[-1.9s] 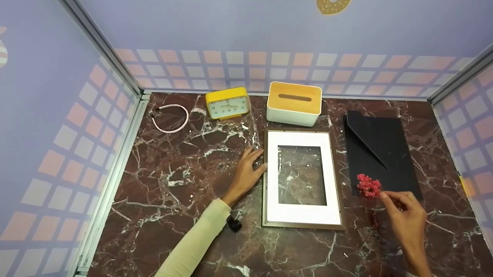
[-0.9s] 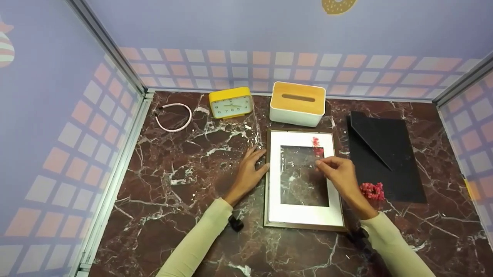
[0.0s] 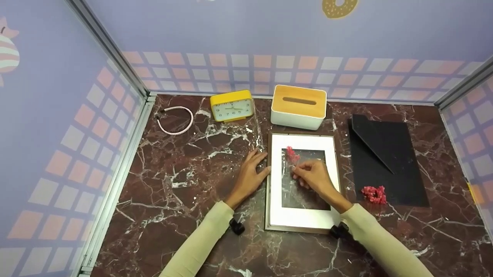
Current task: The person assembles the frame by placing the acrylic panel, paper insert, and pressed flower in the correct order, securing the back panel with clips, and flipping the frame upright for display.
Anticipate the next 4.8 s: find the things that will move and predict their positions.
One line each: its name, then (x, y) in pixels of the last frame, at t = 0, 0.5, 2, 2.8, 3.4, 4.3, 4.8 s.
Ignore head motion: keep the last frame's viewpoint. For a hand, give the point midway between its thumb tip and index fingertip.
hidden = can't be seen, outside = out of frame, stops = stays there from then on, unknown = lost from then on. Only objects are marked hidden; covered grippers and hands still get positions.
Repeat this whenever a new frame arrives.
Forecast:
red dried flower sprig: (381, 194) (381, 194) hidden (381, 194) (385, 193) (378, 172) (347, 159)
right hand: (290, 168) (289, 167) (370, 183) (379, 207) (384, 209) (375, 187) (348, 173)

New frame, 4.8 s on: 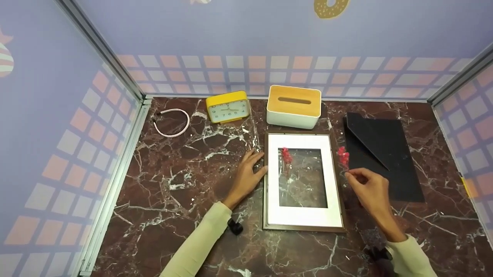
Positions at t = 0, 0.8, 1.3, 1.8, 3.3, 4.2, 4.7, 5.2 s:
red dried flower sprig: (343, 157) (311, 151) (301, 156) stops
right hand: (344, 171) (311, 164) (302, 167) (299, 167) (371, 181) (379, 198) (379, 204) (375, 203)

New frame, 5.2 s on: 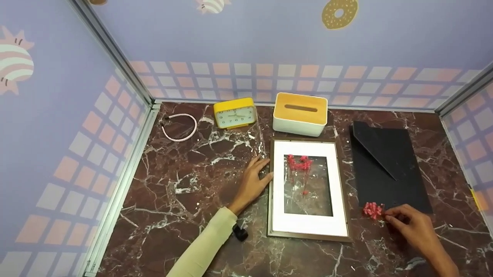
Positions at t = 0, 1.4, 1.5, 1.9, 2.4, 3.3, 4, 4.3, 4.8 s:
bushy red dried flower sprig: (373, 210) (349, 170) (347, 169) (335, 166) (328, 163) (318, 165) stops
right hand: (381, 213) (352, 178) (349, 177) (338, 176) (329, 174) (319, 174) (329, 171) (336, 169) (356, 169)

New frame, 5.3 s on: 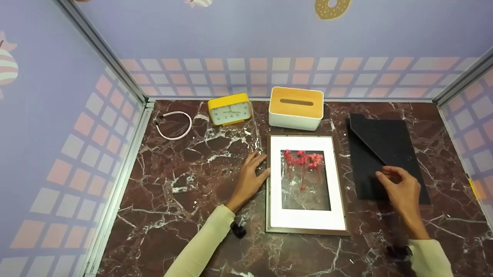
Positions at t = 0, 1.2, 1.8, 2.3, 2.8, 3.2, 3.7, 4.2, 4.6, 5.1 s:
black frame back panel with stand: (387, 159) (387, 159) (387, 159) (387, 159) (387, 159) (388, 159) (392, 157) (401, 150) (385, 139) (347, 143)
left hand: (265, 158) (265, 158) (265, 158) (265, 158) (265, 158) (265, 159) (265, 158) (255, 152) (248, 147) (246, 148)
right hand: (376, 167) (411, 185) (411, 185) (412, 185) (412, 186) (418, 183) (426, 181) (440, 177) (431, 160) (397, 148)

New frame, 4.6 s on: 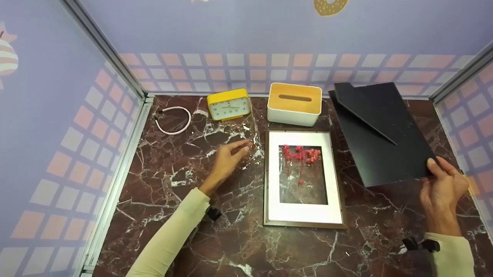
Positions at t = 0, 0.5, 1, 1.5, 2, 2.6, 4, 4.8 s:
black frame back panel with stand: (381, 134) (344, 137) (318, 153) (306, 177) (305, 189) (306, 190) (298, 150) (313, 150)
left hand: (247, 142) (245, 143) (243, 135) (253, 138) (257, 144) (258, 148) (243, 146) (259, 153)
right hand: (426, 155) (393, 143) (363, 144) (349, 149) (342, 153) (341, 150) (337, 163) (344, 158)

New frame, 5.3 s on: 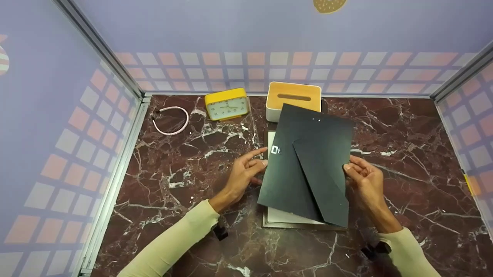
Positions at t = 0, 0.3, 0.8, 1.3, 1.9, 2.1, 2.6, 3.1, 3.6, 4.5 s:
black frame back panel with stand: (308, 163) (306, 168) (305, 173) (303, 175) stops
left hand: (264, 153) (267, 155) (267, 164) stops
right hand: (340, 158) (337, 160) (335, 163) (333, 167) (333, 169) (333, 169) (332, 169) (331, 169) (331, 170) (327, 167)

